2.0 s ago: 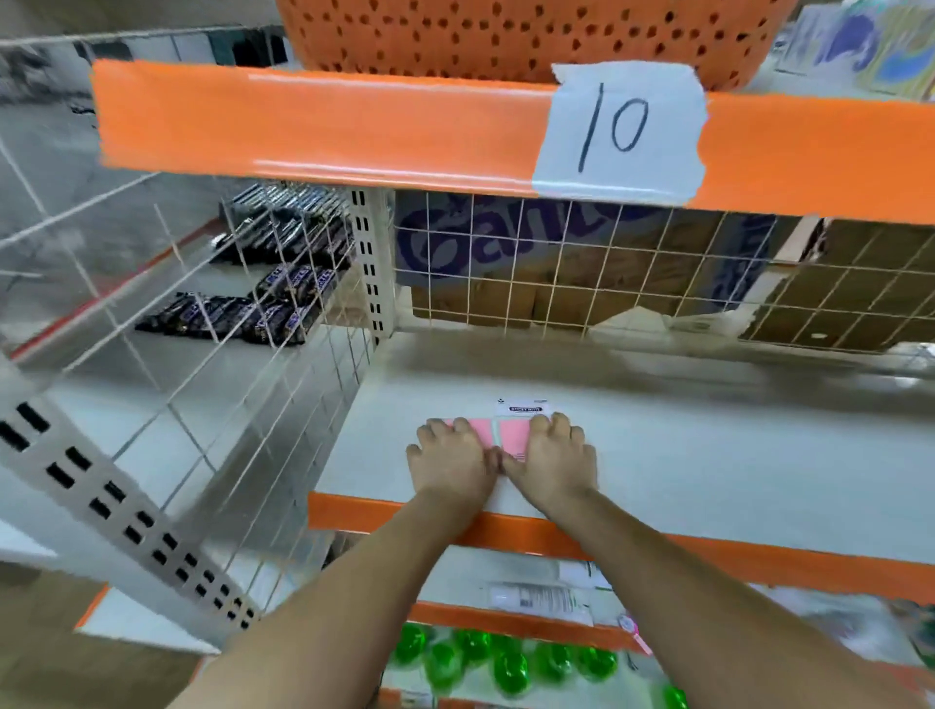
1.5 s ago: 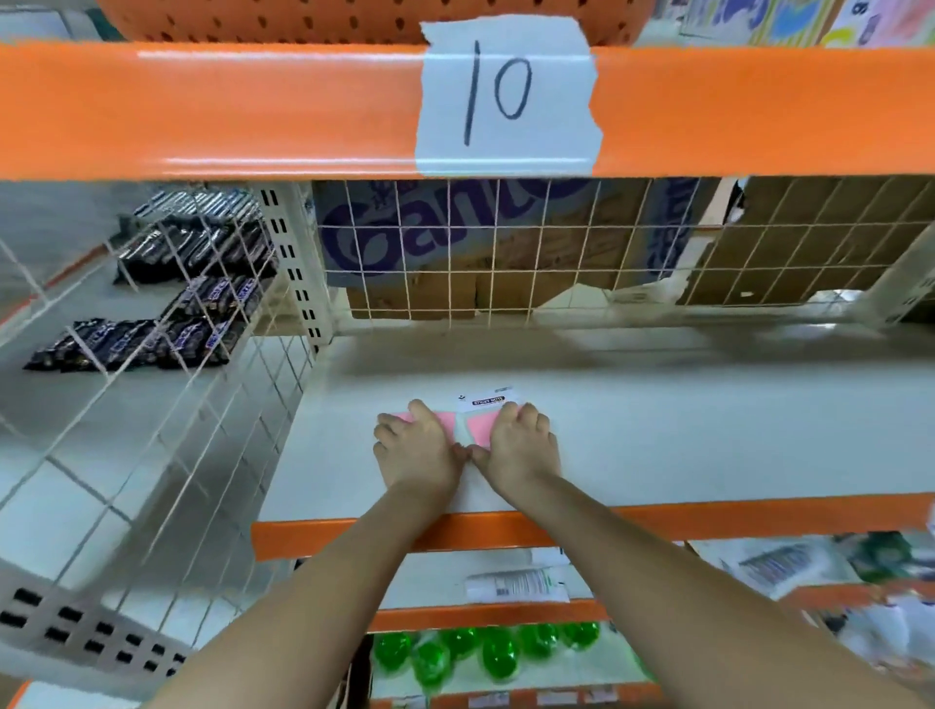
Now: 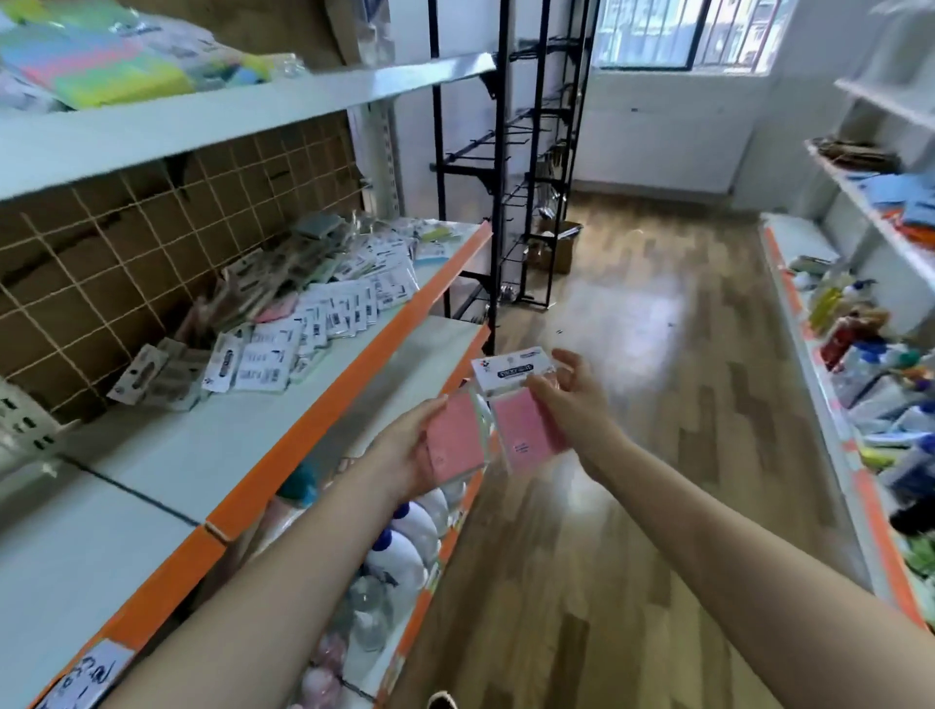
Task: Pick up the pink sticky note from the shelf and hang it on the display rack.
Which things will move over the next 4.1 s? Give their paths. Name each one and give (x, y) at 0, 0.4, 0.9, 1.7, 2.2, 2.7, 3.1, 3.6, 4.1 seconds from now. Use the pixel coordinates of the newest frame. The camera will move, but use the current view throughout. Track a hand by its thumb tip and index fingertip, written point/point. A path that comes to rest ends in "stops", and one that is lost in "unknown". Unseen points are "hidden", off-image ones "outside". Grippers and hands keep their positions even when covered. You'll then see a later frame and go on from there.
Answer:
pink sticky note pack: (456, 436) (526, 298) (581, 224) (589, 145) (546, 88) (520, 81) (512, 85) (497, 92) (454, 93)
pink sticky note pack: (523, 411) (594, 297) (638, 231) (628, 149) (568, 99) (537, 88) (527, 91) (513, 96) (478, 113)
left hand: (457, 401)/(468, 413) (524, 278)/(541, 276) (571, 204)/(571, 206) (585, 125)/(583, 130) (547, 66)/(539, 75) (519, 55)/(521, 70) (511, 58)/(513, 72) (497, 63)/(493, 80) (457, 76)/(453, 86)
right hand: (530, 376)/(544, 356) (598, 272)/(603, 274) (651, 206)/(649, 213) (635, 130)/(630, 136) (559, 75)/(556, 75) (520, 61)/(525, 73) (515, 58)/(507, 77) (499, 63)/(495, 81) (465, 77)/(462, 91)

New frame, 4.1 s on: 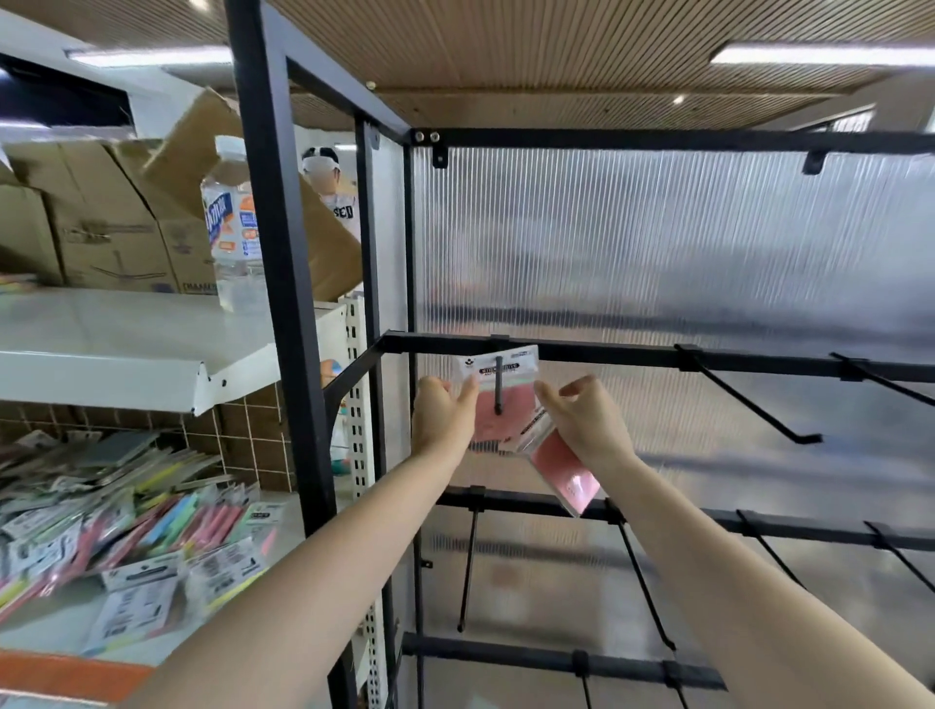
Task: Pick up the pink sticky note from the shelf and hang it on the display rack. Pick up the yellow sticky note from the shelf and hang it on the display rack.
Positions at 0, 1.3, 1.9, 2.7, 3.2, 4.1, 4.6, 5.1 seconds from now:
pink sticky note pack: (498, 396) (500, 374) stops
pink sticky note pack: (557, 462) (496, 458) (497, 471) (500, 410) stops
left hand: (473, 370)/(455, 384) (456, 409)/(483, 415) (470, 415)/(486, 440) (459, 384)/(438, 398) (451, 478)/(447, 475) outside (105, 631)/(115, 600) (173, 612)/(139, 599)
right hand: (534, 378)/(555, 401) (519, 418)/(499, 414) (518, 415)/(500, 448) (517, 383)/(532, 389) (523, 454)/(522, 471) outside (198, 606)/(215, 576) (209, 595)/(236, 552)

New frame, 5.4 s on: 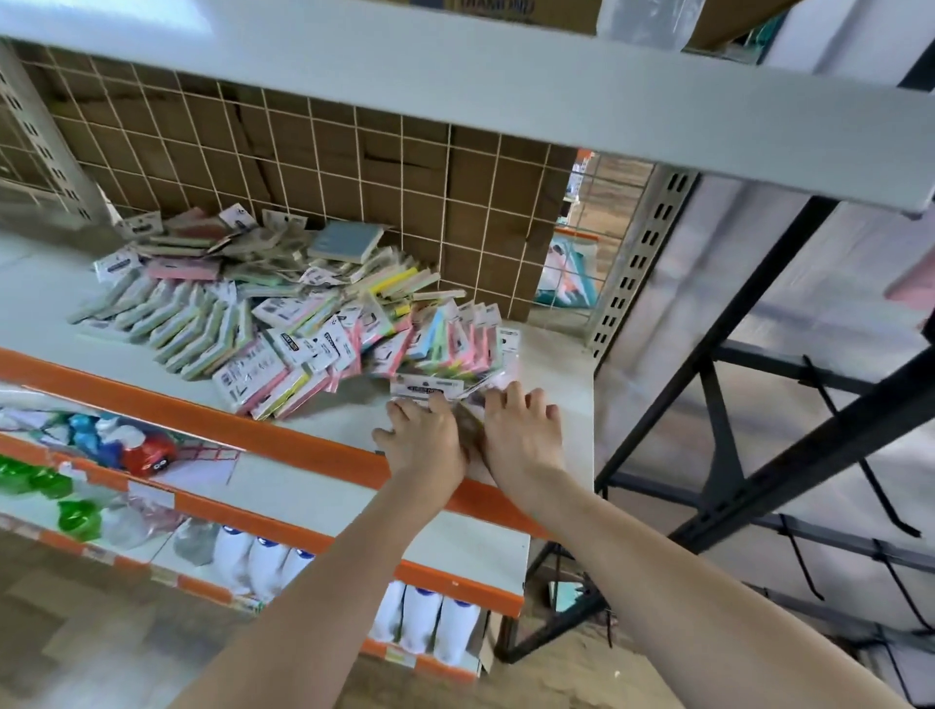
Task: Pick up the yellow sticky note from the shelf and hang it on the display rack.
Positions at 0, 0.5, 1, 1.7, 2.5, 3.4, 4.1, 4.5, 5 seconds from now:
multicolor striped sticky note pack: (428, 401) (467, 409) (538, 443) outside outside outside outside outside outside
yellow sticky note pack: (494, 398) (551, 396) (637, 439) outside outside outside outside outside outside
left hand: (442, 438)/(429, 402) (442, 403)/(471, 382) (517, 410)/(550, 407) outside outside outside outside outside outside
right hand: (498, 423)/(496, 395) (585, 392)/(580, 364) (687, 425)/(714, 400) outside outside outside outside outside outside

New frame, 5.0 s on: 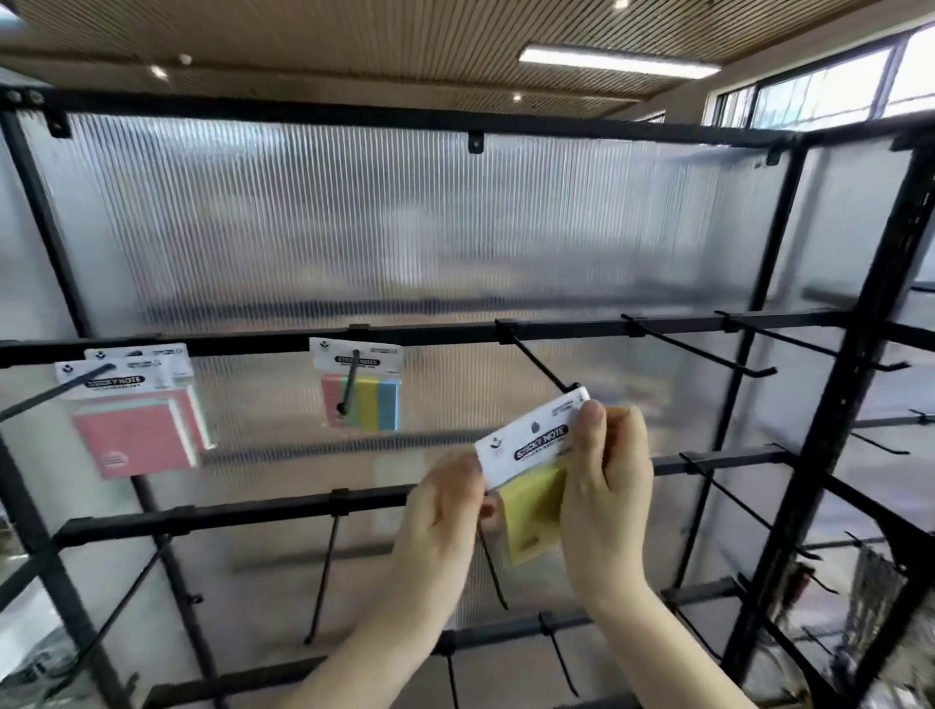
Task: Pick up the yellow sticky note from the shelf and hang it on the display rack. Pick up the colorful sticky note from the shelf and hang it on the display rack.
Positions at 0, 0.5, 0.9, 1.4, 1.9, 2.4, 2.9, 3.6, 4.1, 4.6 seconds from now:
yellow sticky note pack: (533, 479) (581, 451) (569, 447) (523, 388) (507, 377) stops
left hand: (483, 443)/(529, 464) (555, 395)/(556, 429) (537, 387)/(546, 420) (494, 370)/(488, 387) (459, 465)/(467, 468) (314, 528)/(339, 526) (225, 512)/(248, 505) outside outside outside
right hand: (596, 406)/(581, 438) (605, 373)/(604, 404) (584, 373)/(591, 403) (550, 371)/(564, 374) (505, 460)/(501, 466) (381, 462)/(360, 415) (358, 443)/(351, 389) outside outside outside

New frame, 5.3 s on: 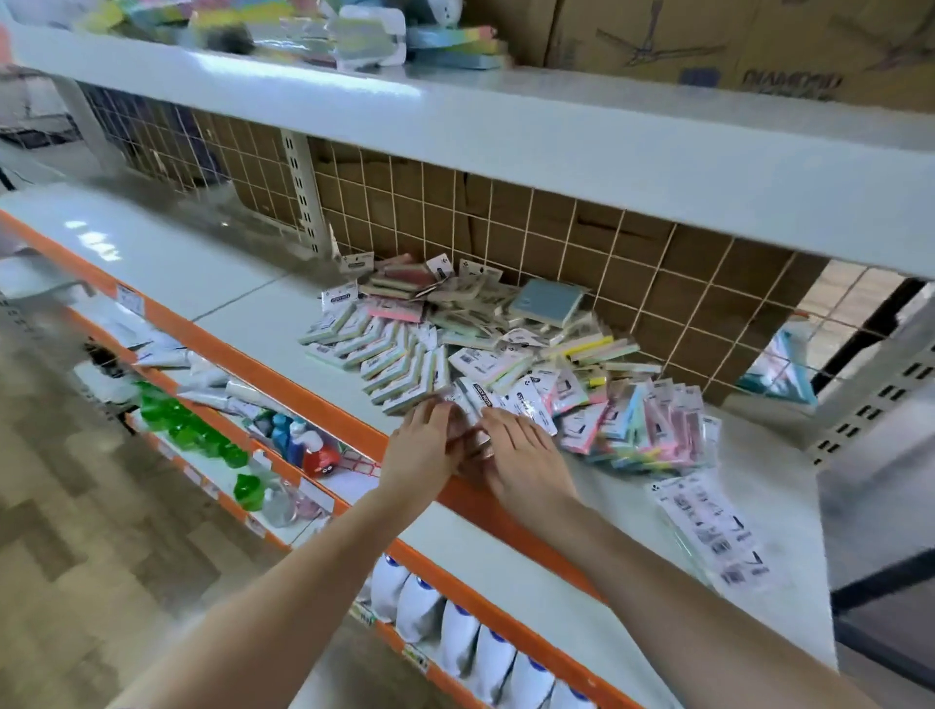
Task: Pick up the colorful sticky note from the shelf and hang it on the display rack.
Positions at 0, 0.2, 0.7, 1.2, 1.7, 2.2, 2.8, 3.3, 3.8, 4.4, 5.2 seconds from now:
multicolor striped sticky note pack: (457, 417) (458, 409) (420, 372) (390, 366) (448, 407) (794, 670) hidden hidden hidden hidden hidden
multicolor striped sticky note pack: hidden (478, 419) (478, 419) (485, 432) (603, 433) (886, 664) hidden hidden hidden hidden hidden
left hand: (461, 436)/(448, 401) (457, 446)/(443, 415) (394, 372)/(399, 388) (368, 372)/(381, 375) (447, 397)/(438, 398) outside/(800, 616) unknown
right hand: (491, 470)/(483, 418) (497, 488)/(486, 440) (473, 485)/(465, 448) (502, 476)/(480, 456) (645, 419)/(635, 447) outside unknown

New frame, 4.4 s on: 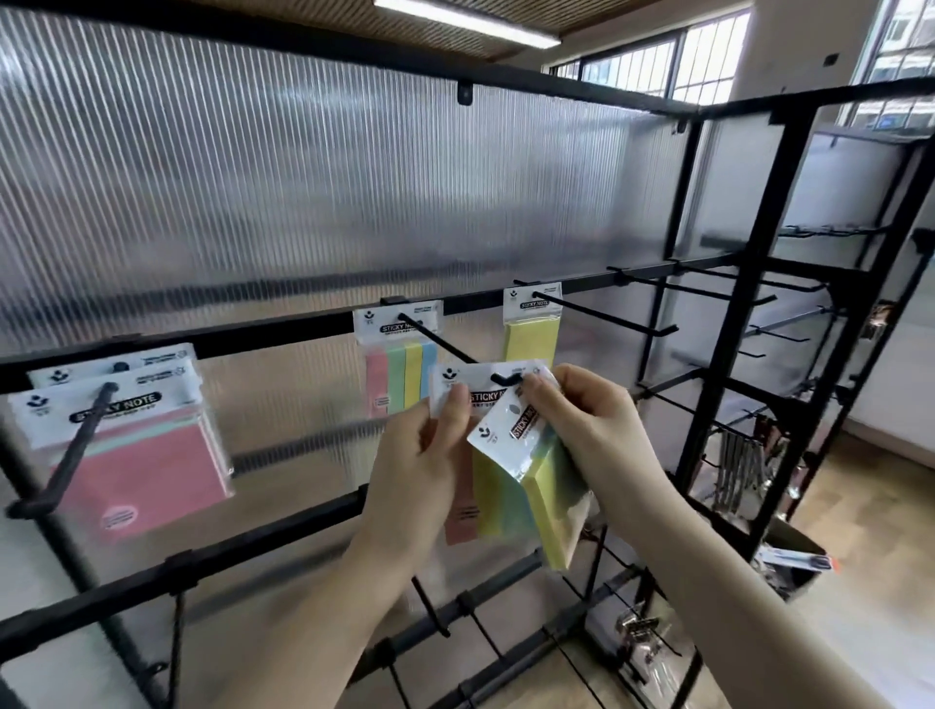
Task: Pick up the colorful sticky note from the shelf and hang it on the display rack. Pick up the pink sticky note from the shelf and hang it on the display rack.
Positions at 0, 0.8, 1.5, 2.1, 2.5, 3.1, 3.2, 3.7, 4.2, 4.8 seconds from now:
multicolor striped sticky note pack: (489, 450) (472, 340) (472, 340) (472, 340) hidden hidden hidden hidden hidden hidden
multicolor striped sticky note pack: (541, 471) (480, 436) (547, 426) (468, 401) (416, 367) (417, 365) (417, 365) (417, 365) hidden hidden
left hand: (464, 389)/(501, 416) (373, 371)/(341, 377) (526, 383)/(534, 396) (457, 369)/(386, 367) (389, 360)/(346, 375) (337, 531)/(347, 535) (328, 560)/(332, 564) outside unknown
right hand: (523, 376)/(519, 407) (466, 362)/(466, 369) (545, 367)/(549, 378) (490, 359)/(483, 357) (442, 370)/(450, 365) (422, 480)/(420, 485) (402, 496)/(401, 503) outside unknown

